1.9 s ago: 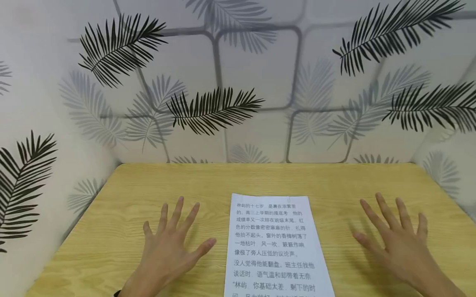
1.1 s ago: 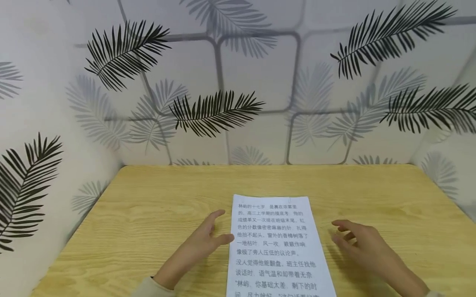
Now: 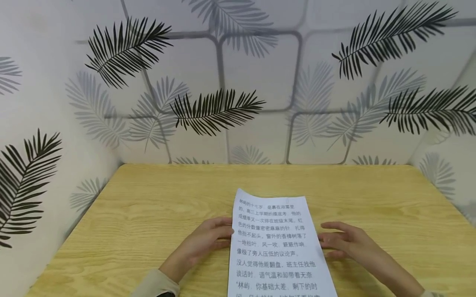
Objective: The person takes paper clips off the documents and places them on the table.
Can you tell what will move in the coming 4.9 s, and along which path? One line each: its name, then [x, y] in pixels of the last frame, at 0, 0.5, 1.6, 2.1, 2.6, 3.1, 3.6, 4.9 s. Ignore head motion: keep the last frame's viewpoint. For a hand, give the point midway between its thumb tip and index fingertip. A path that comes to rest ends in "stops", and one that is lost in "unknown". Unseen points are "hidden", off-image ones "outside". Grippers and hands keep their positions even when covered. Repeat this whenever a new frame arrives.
printed paper documents: [277, 245] [276, 247] [274, 225] [276, 223] [279, 225] [275, 228] [275, 228] [274, 232]
small metal paper clip: hidden hidden [295, 159] [300, 160] [299, 158] [300, 165] [300, 165] [304, 171]
small metal paper clip: hidden hidden [232, 161] [233, 160] [228, 168] [230, 170] [231, 170] [238, 171]
left hand: [237, 219] [236, 233] [226, 209] [227, 210] stops
right hand: [317, 223] [316, 227] [313, 182] [314, 172] [313, 167] [301, 160] [297, 162] [302, 169]

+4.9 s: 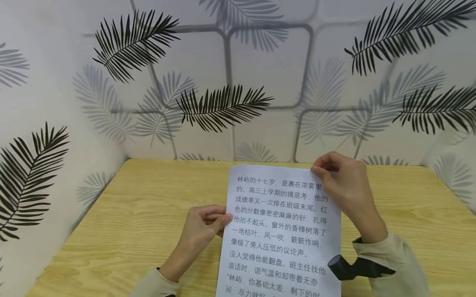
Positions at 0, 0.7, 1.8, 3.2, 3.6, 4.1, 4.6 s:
small metal paper clip: [312, 171] [313, 173] [317, 168] [361, 173] [375, 201] [372, 217] [370, 223]
right hand: [310, 168] [309, 169] [313, 164] [354, 167] [366, 190] [366, 206] [365, 212]

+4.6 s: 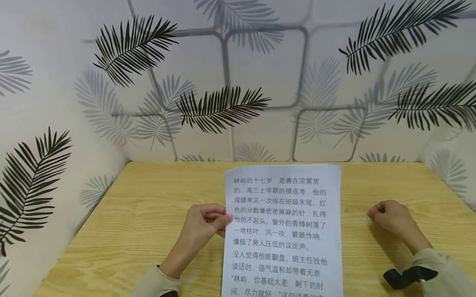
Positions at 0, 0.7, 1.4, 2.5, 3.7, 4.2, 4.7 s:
right hand: [363, 208] [351, 185] [333, 158] [267, 164] [239, 166] [240, 168] [243, 167]

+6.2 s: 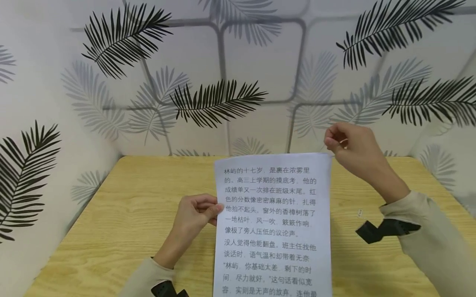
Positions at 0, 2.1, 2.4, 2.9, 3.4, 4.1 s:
printed paper documents: [273, 226] [276, 228] [278, 227] [280, 227] [283, 231] [280, 234]
small metal paper clip: [325, 148] [364, 215] stops
left hand: [225, 203] [229, 204] [232, 202] [234, 202] [239, 204] [238, 207]
right hand: [320, 143] [353, 198] [319, 210] [316, 220] [314, 215] [310, 215]

